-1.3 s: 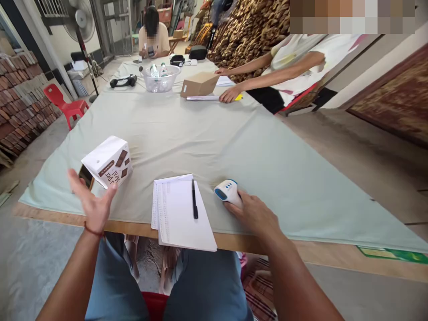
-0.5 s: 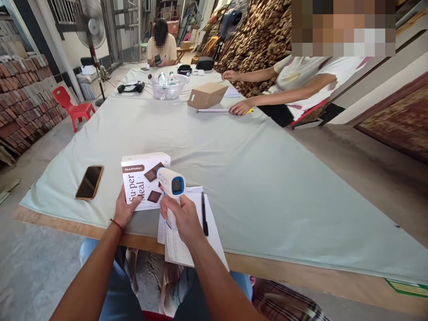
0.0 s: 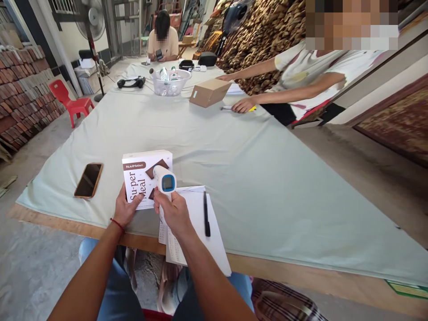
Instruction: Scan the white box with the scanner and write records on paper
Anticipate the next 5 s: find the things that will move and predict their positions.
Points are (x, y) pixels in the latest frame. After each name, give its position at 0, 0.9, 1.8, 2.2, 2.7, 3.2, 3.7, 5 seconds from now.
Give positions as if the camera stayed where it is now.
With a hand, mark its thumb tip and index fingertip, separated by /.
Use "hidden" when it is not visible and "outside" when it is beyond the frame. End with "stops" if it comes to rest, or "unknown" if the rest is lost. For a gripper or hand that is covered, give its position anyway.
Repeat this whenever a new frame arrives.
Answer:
white Super Meal box: (145, 179) (145, 179) (117, 164) (120, 168) stops
white and blue handheld scanner: (165, 187) (164, 188) (273, 233) (239, 208) (248, 215) stops
black pen: (206, 214) (206, 214) (206, 214) (206, 214) (207, 210) (215, 214) (215, 210) (205, 209)
left hand: (143, 194)/(136, 185) (143, 195)/(134, 182) (128, 189)/(102, 180) (167, 201)/(168, 193) (176, 211)/(173, 191) stops
right hand: (155, 191)/(160, 207) (153, 192)/(155, 198) (255, 234)/(246, 233) (233, 214)/(240, 205) (207, 205)/(206, 200) (202, 199)/(198, 193) (192, 204)/(191, 202) (186, 204)/(186, 207)

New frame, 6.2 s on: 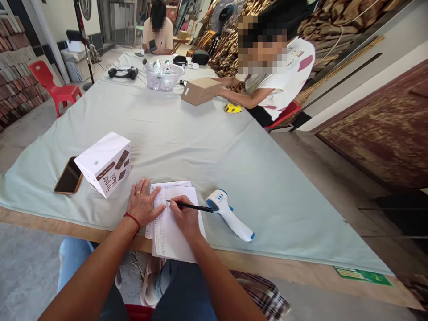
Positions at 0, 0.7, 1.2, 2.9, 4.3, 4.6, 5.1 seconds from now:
white Super Meal box: (104, 164) (104, 164) (104, 164) hidden (129, 180) (129, 181) (128, 177)
white and blue handheld scanner: (227, 213) (227, 213) (227, 213) (220, 205) (143, 188) (143, 188) (153, 195)
black pen: (191, 206) (192, 206) (191, 206) (175, 208) stops
right hand: (173, 202)/(172, 203) (173, 202)/(172, 203) (173, 203)/(173, 204) (215, 209)/(219, 203) (136, 191)/(138, 201) (136, 192)/(139, 202) (143, 198)/(146, 205)

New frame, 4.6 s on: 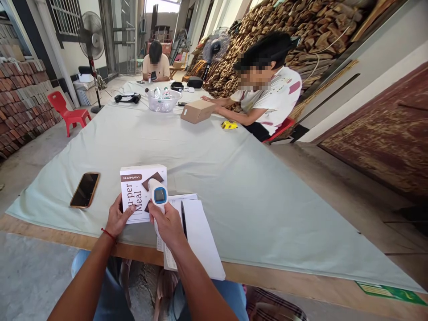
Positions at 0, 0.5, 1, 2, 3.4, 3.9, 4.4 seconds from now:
white Super Meal box: (142, 193) (140, 190) (132, 186) (116, 178) stops
white and blue handheld scanner: (158, 199) (168, 205) (249, 228) (222, 210) (227, 218) stops
black pen: (183, 218) (183, 218) (183, 218) (183, 218) (204, 218) (200, 218) (199, 218)
right hand: (150, 203)/(152, 214) (157, 209)/(159, 216) (224, 227)/(223, 236) (222, 218)/(224, 208) (184, 214)/(185, 217) stops

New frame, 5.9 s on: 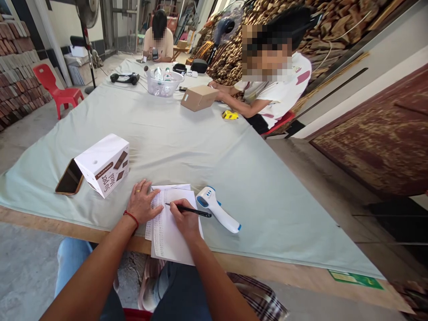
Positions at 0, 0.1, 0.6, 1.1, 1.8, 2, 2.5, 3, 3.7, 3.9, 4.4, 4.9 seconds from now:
white Super Meal box: (104, 165) (104, 165) (104, 165) (104, 165) (104, 165) (104, 165) (104, 165) (104, 165) (104, 162) (120, 169) (131, 179) (131, 179)
white and blue handheld scanner: (217, 209) (217, 209) (217, 209) (217, 209) (217, 209) (217, 209) (217, 209) (217, 209) (210, 203) (215, 206) (152, 188) (146, 188)
right hand: (172, 203)/(173, 208) (172, 203)/(172, 208) (172, 204)/(173, 208) (174, 203)/(174, 208) (174, 203)/(174, 208) (175, 203)/(175, 207) (174, 204)/(174, 208) (188, 204)/(177, 195) (206, 209)/(209, 201) (203, 212)/(197, 212) (144, 195)/(145, 207) (137, 191)/(138, 201)

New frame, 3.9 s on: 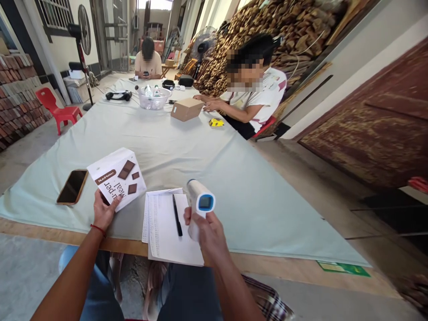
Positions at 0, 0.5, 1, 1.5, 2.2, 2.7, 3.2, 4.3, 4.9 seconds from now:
white Super Meal box: (117, 178) (128, 187) (128, 186) (127, 186) (106, 176) (98, 175) stops
white and blue handheld scanner: (200, 205) (144, 192) (139, 192) (140, 193) (172, 207) (217, 221) (203, 209) (206, 214) (206, 214)
black pen: (177, 216) (177, 216) (177, 216) (177, 216) (177, 216) (177, 216) (177, 216) (187, 216) (184, 216)
left hand: (120, 195)/(106, 187) (122, 199)/(118, 188) (122, 199)/(118, 188) (122, 199)/(118, 189) (112, 194)/(90, 185) (149, 209)/(153, 200) (152, 206)/(153, 197) (158, 215)/(155, 198) (157, 213)/(155, 198)
right hand: (192, 212)/(188, 213) (138, 199)/(140, 211) (133, 196)/(134, 206) (133, 196)/(135, 207) (163, 214)/(162, 217) (206, 225)/(204, 227) (199, 215)/(205, 208) (178, 205)/(175, 201) (168, 210)/(168, 213)

